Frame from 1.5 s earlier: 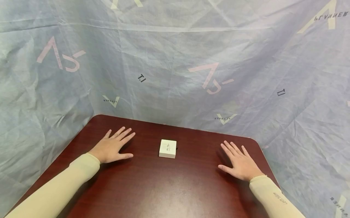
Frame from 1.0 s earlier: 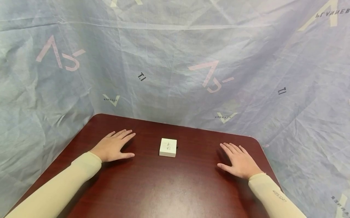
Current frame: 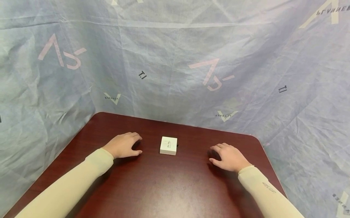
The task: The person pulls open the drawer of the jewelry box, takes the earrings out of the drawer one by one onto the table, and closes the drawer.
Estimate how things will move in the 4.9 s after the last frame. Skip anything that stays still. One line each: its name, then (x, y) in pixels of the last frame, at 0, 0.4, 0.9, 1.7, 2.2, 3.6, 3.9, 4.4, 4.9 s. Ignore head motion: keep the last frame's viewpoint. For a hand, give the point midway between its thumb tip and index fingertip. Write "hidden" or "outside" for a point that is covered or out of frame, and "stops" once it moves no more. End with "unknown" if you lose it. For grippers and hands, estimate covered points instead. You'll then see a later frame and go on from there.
left hand: (141, 145) (151, 144) (160, 145) (163, 146) stops
right hand: (211, 154) (208, 153) (206, 153) (201, 152) (194, 150) (182, 147) stops

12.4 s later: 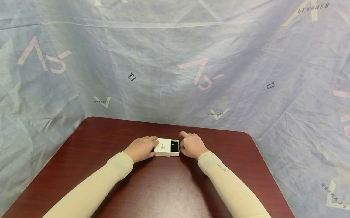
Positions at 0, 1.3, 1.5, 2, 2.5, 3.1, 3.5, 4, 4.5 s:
right hand: (184, 149) (188, 149) (187, 150) (188, 150) (187, 149) (188, 147) (188, 143) (186, 142) (181, 145)

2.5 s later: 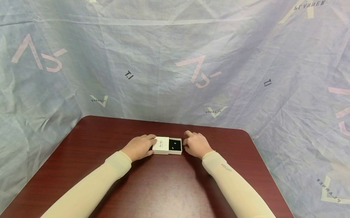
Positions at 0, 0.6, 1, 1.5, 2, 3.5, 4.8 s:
right hand: (185, 147) (186, 145) (186, 141) (184, 140) (180, 143) (176, 145) (176, 143)

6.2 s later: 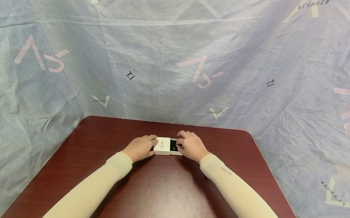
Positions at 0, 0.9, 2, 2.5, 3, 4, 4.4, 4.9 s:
small silver earring: (177, 145) (170, 164) (168, 171) stops
right hand: (178, 146) (171, 164) (169, 171) (170, 170) (178, 153) (176, 149) stops

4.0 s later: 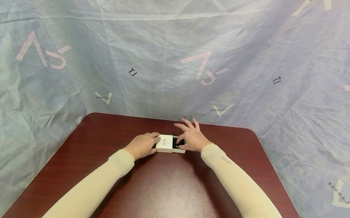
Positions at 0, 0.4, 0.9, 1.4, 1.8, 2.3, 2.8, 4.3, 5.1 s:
small silver earring: (177, 147) (177, 147) (177, 147) (177, 147) (177, 146) (177, 145) (177, 145) (179, 144) (180, 161)
right hand: (178, 147) (178, 147) (178, 147) (178, 147) (178, 147) (178, 146) (178, 147) (182, 145) (184, 161)

